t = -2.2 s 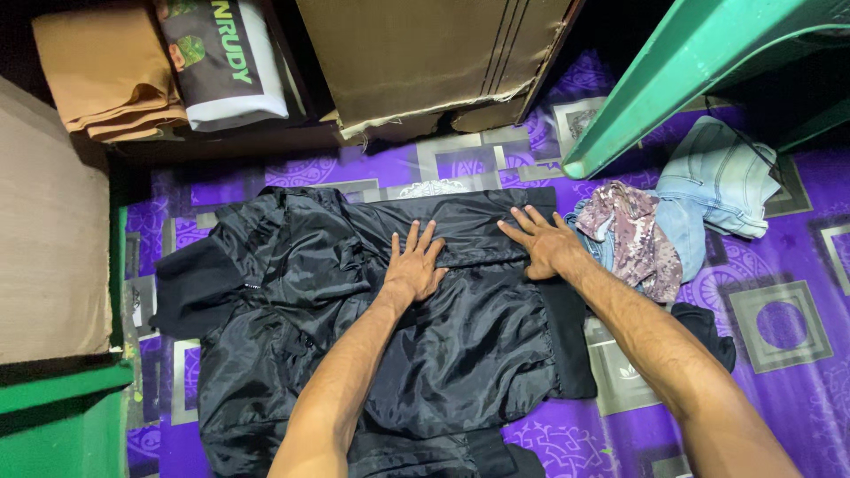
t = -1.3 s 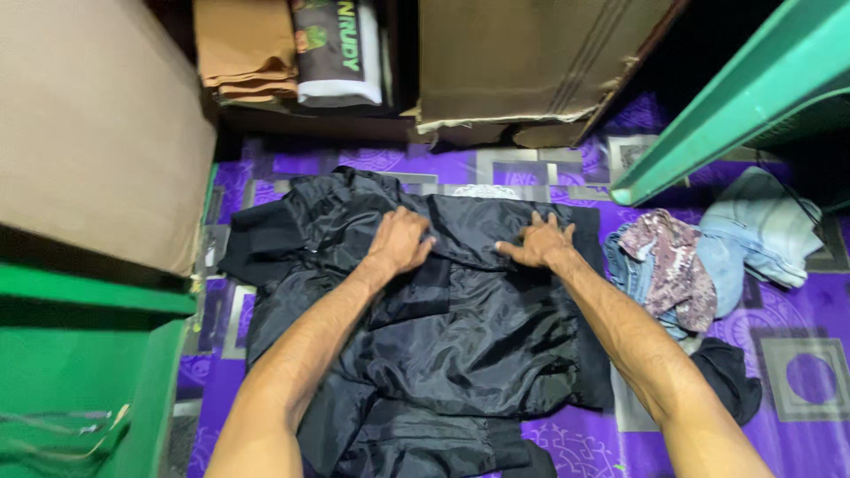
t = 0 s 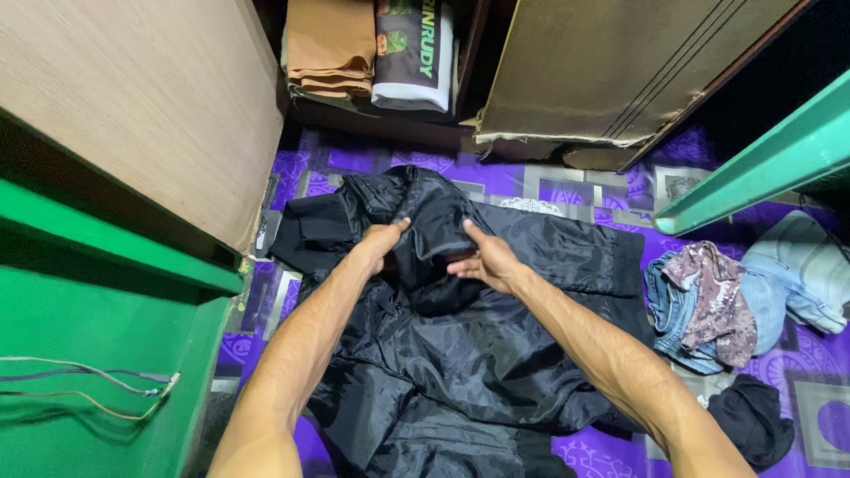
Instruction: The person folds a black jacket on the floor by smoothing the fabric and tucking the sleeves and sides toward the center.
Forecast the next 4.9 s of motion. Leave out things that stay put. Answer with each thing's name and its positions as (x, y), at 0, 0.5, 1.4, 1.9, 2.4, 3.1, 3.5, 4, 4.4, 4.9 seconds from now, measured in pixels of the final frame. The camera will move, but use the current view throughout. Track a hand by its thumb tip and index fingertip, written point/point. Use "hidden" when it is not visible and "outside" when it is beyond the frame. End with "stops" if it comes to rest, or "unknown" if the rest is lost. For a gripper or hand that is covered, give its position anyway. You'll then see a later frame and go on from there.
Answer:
left hand: (410, 217)/(401, 231) (377, 157)/(371, 184) (411, 195)/(416, 188) (388, 280)/(374, 268) (369, 242)/(350, 241) (390, 227)/(372, 220) (385, 218)/(381, 220) (347, 218)/(339, 223) (363, 196)/(368, 198) (347, 200)/(333, 228)
right hand: (469, 223)/(455, 244) (474, 202)/(493, 226) (458, 207)/(449, 201) (438, 291)/(448, 323) (450, 267)/(459, 265) (439, 256)/(452, 227) (438, 254)/(451, 225) (438, 255)/(451, 226) (440, 259)/(450, 230) (455, 259)/(451, 239)

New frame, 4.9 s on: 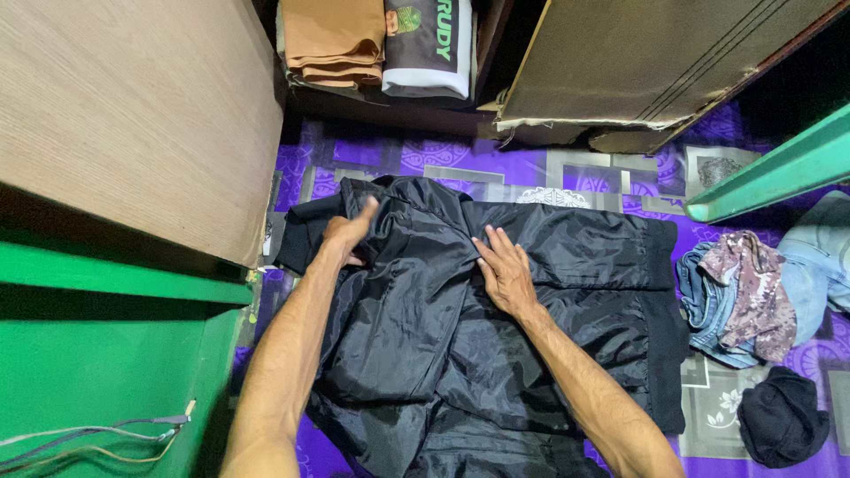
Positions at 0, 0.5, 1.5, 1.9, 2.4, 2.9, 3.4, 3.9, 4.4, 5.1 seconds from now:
black jacket: (481, 325) (486, 325) (485, 311) (488, 312) (485, 307) (485, 321) (482, 328) (486, 334) stops
left hand: (362, 199)/(348, 228) (363, 240)/(342, 225) (358, 198)/(352, 205) (360, 196)/(330, 208) (349, 192)/(338, 188) (368, 234)/(343, 234) (389, 261)/(377, 276) (380, 255)/(401, 268) (401, 262)/(403, 265) (387, 268)/(385, 276)
right hand: (482, 261)/(477, 239) (474, 277)/(470, 253) (434, 245)/(438, 214) (430, 242)/(440, 219) (427, 234)/(440, 204) (448, 257)/(457, 241) (447, 281)/(458, 290) (446, 274)/(438, 264) (443, 259)/(431, 261) (443, 278)/(438, 275)

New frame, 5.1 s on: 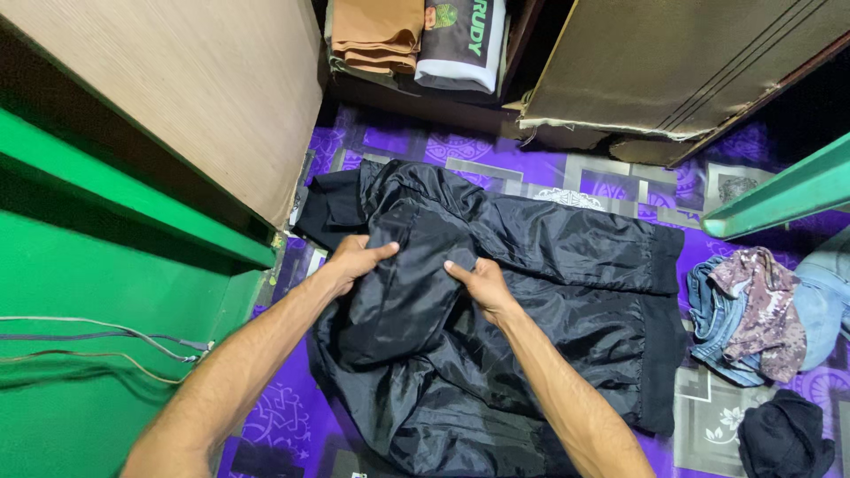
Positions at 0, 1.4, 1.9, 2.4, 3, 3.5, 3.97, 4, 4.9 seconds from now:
black jacket: (485, 321) (484, 321) (486, 319) (488, 318) (483, 314) (487, 314) (486, 305) stops
left hand: (397, 248)/(395, 257) (412, 238)/(424, 238) (379, 297)/(353, 300) (409, 226)/(402, 226) (384, 255)/(385, 267) (385, 228)/(394, 219) (386, 197)/(395, 196) (386, 197)/(396, 197) (411, 177)/(397, 177)
right hand: (449, 261)/(445, 259) (483, 203)/(465, 197) (467, 273)/(457, 295) (464, 239)/(462, 240) (459, 272)/(470, 274) (477, 252)/(467, 237) (475, 230)/(470, 222) (470, 231)/(468, 224) (461, 192)/(470, 193)

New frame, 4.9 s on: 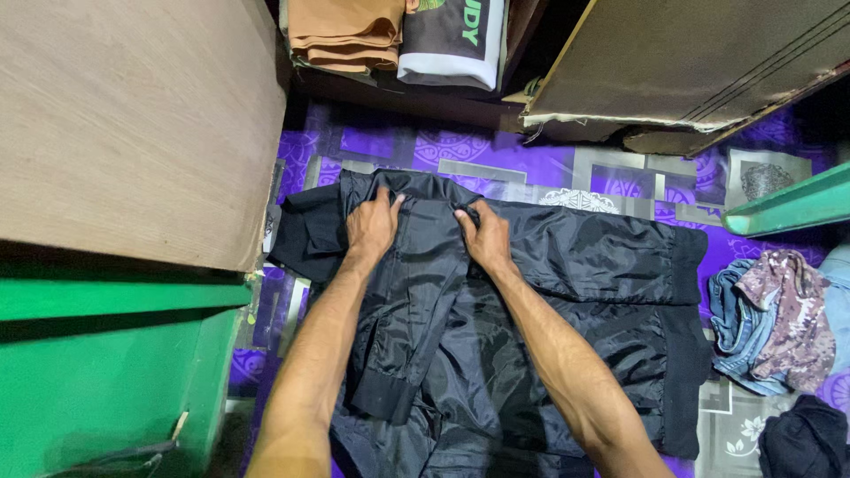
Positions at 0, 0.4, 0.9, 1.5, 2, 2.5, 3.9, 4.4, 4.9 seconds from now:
black jacket: (494, 329) (494, 324) (497, 314) (495, 310) (490, 315) (492, 314) (497, 333) (496, 338) (500, 360)
left hand: (401, 197)/(385, 195) (406, 207)/(389, 205) (372, 185)/(358, 178) (365, 168)/(356, 165) (416, 224)/(415, 194) (418, 225)/(416, 192) (407, 225)/(400, 199) (394, 290)/(374, 275) (391, 251)/(374, 250)
right hand: (459, 211)/(469, 211) (436, 227)/(443, 197) (421, 241)/(423, 208) (420, 242)/(421, 211) (421, 246)/(443, 200) (505, 213)/(509, 196) (491, 246)/(501, 220) (446, 306)/(458, 312) (480, 271)/(498, 276)

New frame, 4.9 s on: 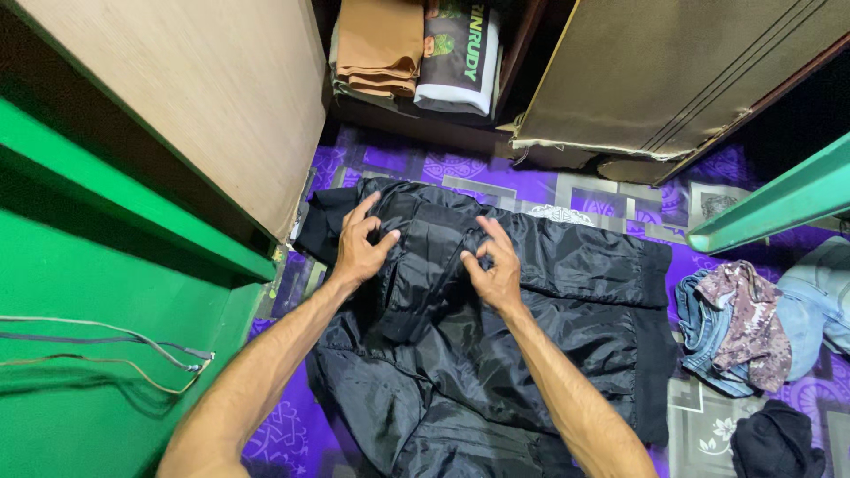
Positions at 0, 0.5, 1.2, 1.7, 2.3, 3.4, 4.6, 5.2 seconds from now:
black jacket: (481, 332) (481, 321) (484, 314) (483, 309) (481, 321) (483, 324) (481, 321) (476, 312)
left hand: (393, 235)/(379, 234) (407, 183)/(394, 188) (417, 212)/(403, 192) (435, 232)/(437, 213) (421, 232)/(425, 214) (418, 211)/(413, 221) (419, 212)/(417, 205) (437, 241)/(441, 217)
right hand: (466, 252)/(481, 257) (460, 212)/(474, 205) (462, 219)/(479, 197) (442, 241)/(448, 212) (454, 249)/(450, 222) (463, 220)/(467, 236) (465, 229)/(469, 238) (447, 230)/(453, 208)

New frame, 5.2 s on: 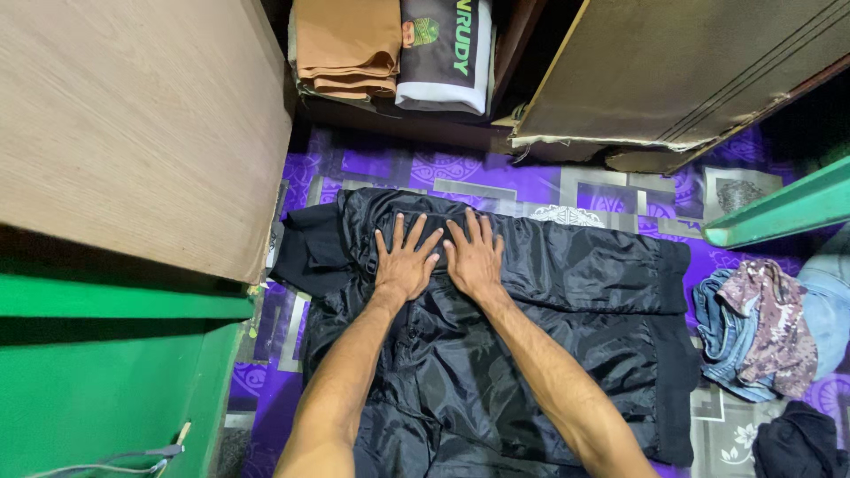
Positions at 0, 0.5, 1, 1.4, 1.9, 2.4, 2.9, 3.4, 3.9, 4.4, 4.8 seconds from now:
black jacket: (485, 335) (478, 309) (465, 320) (448, 335) (457, 317) (469, 309) (473, 304) (475, 308) (464, 318) (469, 336) (469, 340)
left hand: (436, 257)/(439, 229) (428, 236)/(432, 207) (429, 238)/(432, 210) (488, 263)/(490, 235) (557, 272)/(552, 238) (566, 268)/(559, 234) (572, 267)/(559, 234) (573, 244)/(566, 209) (538, 238)/(521, 203) (500, 303)/(500, 267) (509, 316)/(507, 287)
right hand: (448, 245)/(452, 219) (437, 229)/(444, 202) (472, 241)/(474, 213) (561, 283)/(564, 252) (629, 285)/(622, 270) (590, 252)/(605, 224) (613, 262)/(649, 224) (616, 261)/(647, 224) (612, 261)/(639, 227) (588, 365)/(596, 349) (583, 430)/(570, 406)

